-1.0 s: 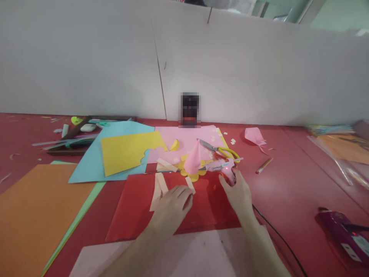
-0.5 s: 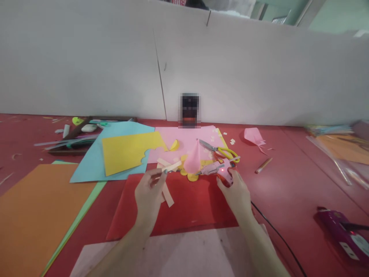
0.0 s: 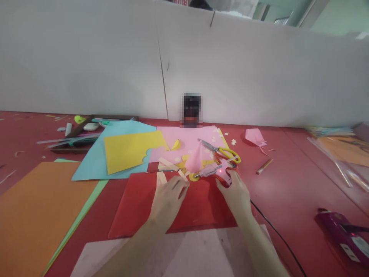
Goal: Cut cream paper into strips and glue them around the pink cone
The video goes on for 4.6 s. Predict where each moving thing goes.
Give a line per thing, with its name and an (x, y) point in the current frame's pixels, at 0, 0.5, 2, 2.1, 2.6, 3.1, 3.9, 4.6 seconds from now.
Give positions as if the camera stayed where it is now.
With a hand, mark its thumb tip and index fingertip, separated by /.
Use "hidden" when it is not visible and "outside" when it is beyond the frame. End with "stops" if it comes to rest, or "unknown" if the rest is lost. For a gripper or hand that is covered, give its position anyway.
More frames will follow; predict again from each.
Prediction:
cream paper strip: (183, 176) (190, 179) (194, 178) (193, 175) (188, 176) (193, 178) (194, 182) (196, 184)
left hand: (183, 187)/(188, 189) (185, 189)/(188, 187) (183, 183)/(187, 183) (181, 181)/(185, 181) (179, 179)/(180, 175) (186, 191)/(197, 189) (186, 195)/(199, 192) (199, 197)/(198, 192)

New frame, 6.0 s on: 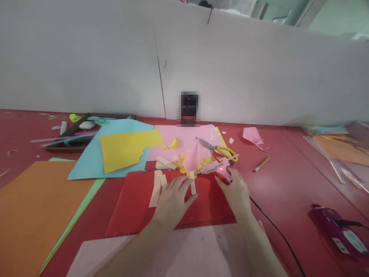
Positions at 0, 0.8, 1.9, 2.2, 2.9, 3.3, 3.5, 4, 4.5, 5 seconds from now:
pink hot glue gun: (220, 167) (220, 168) (241, 167) (242, 169) stops
left hand: (195, 193)/(192, 183) (191, 188)/(191, 178) (189, 190)/(191, 186) stops
right hand: (219, 176)/(225, 169) (218, 176)/(225, 169) (237, 172)/(233, 168) (202, 180)/(195, 181) (203, 179)/(197, 173) (201, 180)/(194, 173) (200, 180)/(193, 176) (202, 179)/(196, 179) (201, 180)/(197, 173) (245, 174)/(248, 176)

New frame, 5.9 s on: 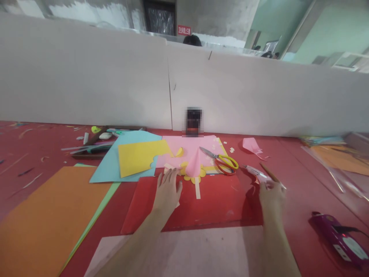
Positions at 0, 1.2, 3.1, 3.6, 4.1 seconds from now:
yellow and red scissors: (217, 158) (230, 153) hidden hidden (227, 172)
cream paper strip: (172, 168) (171, 151) (187, 140) (202, 155) (197, 153)
left hand: (178, 181)/(179, 172) (174, 150)/(175, 151) (175, 143)/(177, 148) (192, 154)/(193, 161) (187, 153)/(189, 160)
right hand: (264, 181)/(265, 179) (223, 163)/(225, 165) unknown

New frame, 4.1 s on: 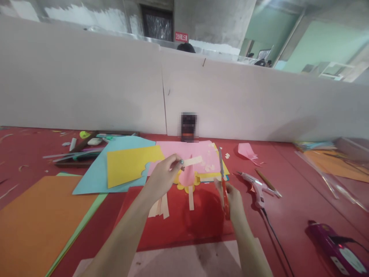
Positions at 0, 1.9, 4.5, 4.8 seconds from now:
pink hot glue gun: (257, 185) (257, 185) hidden (219, 182)
cream paper strip: (192, 162) (177, 203) stops
right hand: (216, 183)/(221, 193) (224, 186)/(225, 183) unknown

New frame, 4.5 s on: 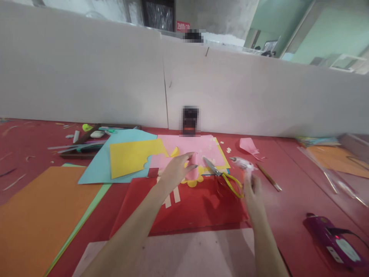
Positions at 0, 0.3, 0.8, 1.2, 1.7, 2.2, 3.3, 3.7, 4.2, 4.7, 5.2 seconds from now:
pink hot glue gun: hidden (219, 175) (215, 177) (216, 177) (228, 173) (247, 179) stops
cream paper strip: (176, 194) (176, 194) (176, 194) (176, 194) (176, 194) (176, 194) (209, 177) (197, 187) (198, 186) (193, 185) (192, 188)

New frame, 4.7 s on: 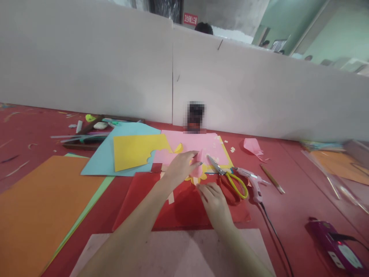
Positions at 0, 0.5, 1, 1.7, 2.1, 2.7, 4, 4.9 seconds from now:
right hand: (201, 192)/(195, 187) (198, 194)/(193, 192) (205, 185)/(201, 183) (196, 187)/(197, 181) (205, 187)/(198, 181) (204, 189)/(197, 181) (207, 191)/(196, 181) (208, 193)/(196, 185)

